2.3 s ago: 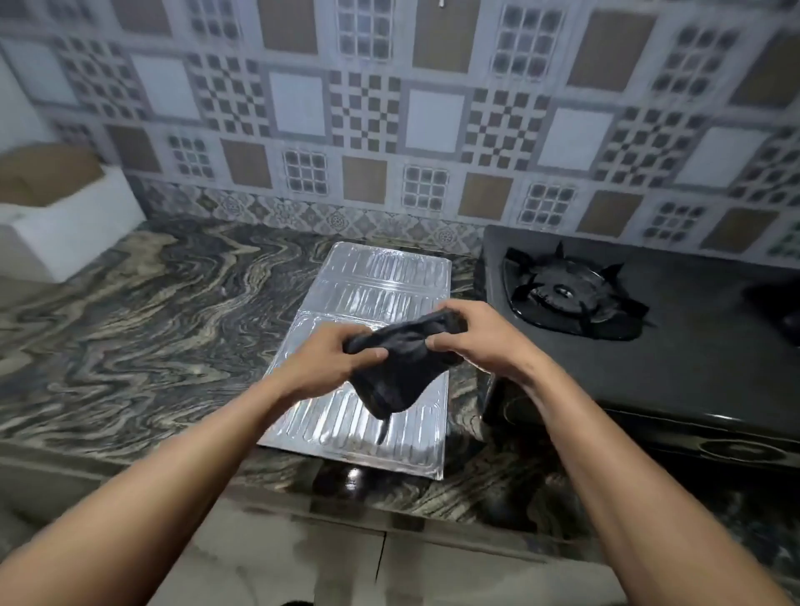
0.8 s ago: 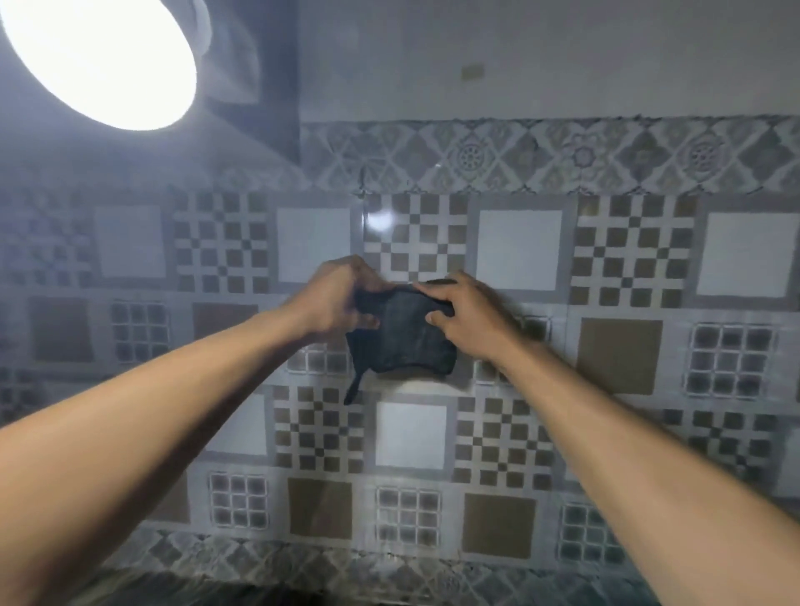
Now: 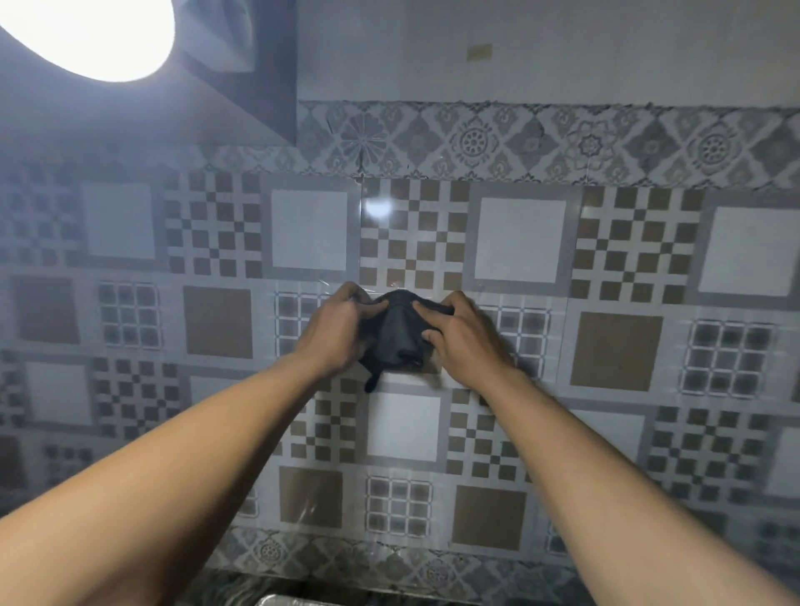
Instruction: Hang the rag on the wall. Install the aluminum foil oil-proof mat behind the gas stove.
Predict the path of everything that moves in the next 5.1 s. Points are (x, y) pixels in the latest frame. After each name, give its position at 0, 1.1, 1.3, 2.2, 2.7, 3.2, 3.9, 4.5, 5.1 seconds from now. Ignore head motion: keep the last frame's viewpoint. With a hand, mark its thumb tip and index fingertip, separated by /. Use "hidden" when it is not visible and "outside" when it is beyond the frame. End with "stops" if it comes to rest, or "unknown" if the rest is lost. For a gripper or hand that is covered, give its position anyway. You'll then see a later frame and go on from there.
folding aluminum foil splash guard: (294, 601) (294, 601) (294, 601) outside outside outside outside (380, 594) (525, 539)
left hand: (376, 340)/(380, 305) (273, 591)/(232, 538) outside outside outside outside outside outside (407, 571)/(450, 496)
right hand: (426, 328)/(417, 299) (322, 554)/(332, 476) outside/(272, 593) outside outside outside outside (439, 482)/(394, 467) (544, 485)/(502, 445)

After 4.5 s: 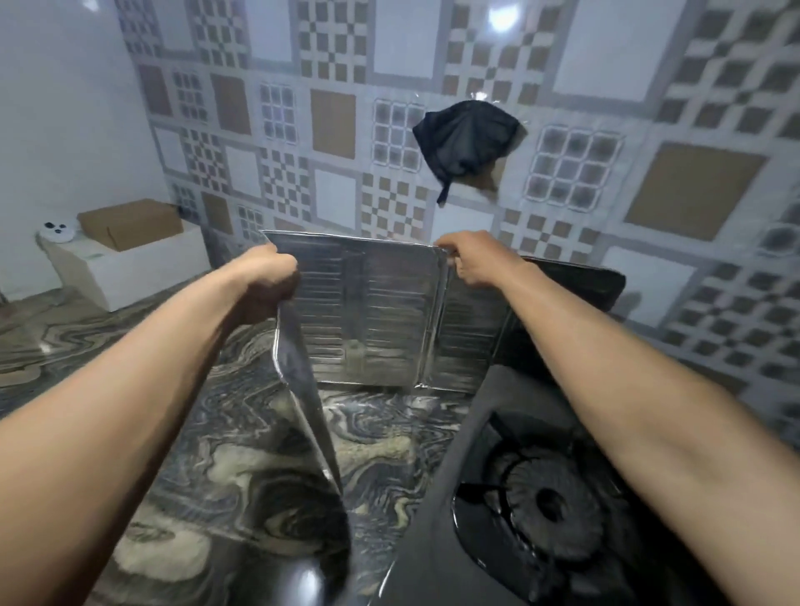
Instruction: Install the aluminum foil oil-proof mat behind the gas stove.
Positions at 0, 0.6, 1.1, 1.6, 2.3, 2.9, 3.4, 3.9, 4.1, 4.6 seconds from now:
folding aluminum foil splash guard: (406, 319) (557, 331) (595, 337) (645, 354) (636, 348) (626, 346) (633, 337) (648, 337) (643, 337) (653, 345)
left hand: (285, 283)/(291, 276) (416, 295)/(461, 265) (468, 314)/(496, 276) (503, 332)/(517, 278) (501, 341)/(507, 321) (493, 330)/(507, 274) (502, 324)/(512, 270) (516, 310)/(531, 251) (509, 310)/(527, 254) (516, 309)/(528, 258)
right hand: (464, 264)/(435, 248) (558, 299)/(532, 259) (624, 313)/(588, 275) (603, 320)/(592, 271) (524, 308)/(510, 269) (527, 293)/(512, 266) (539, 286)/(525, 245) (595, 312)/(575, 278) (584, 311)/(570, 276) (626, 346)/(618, 295)

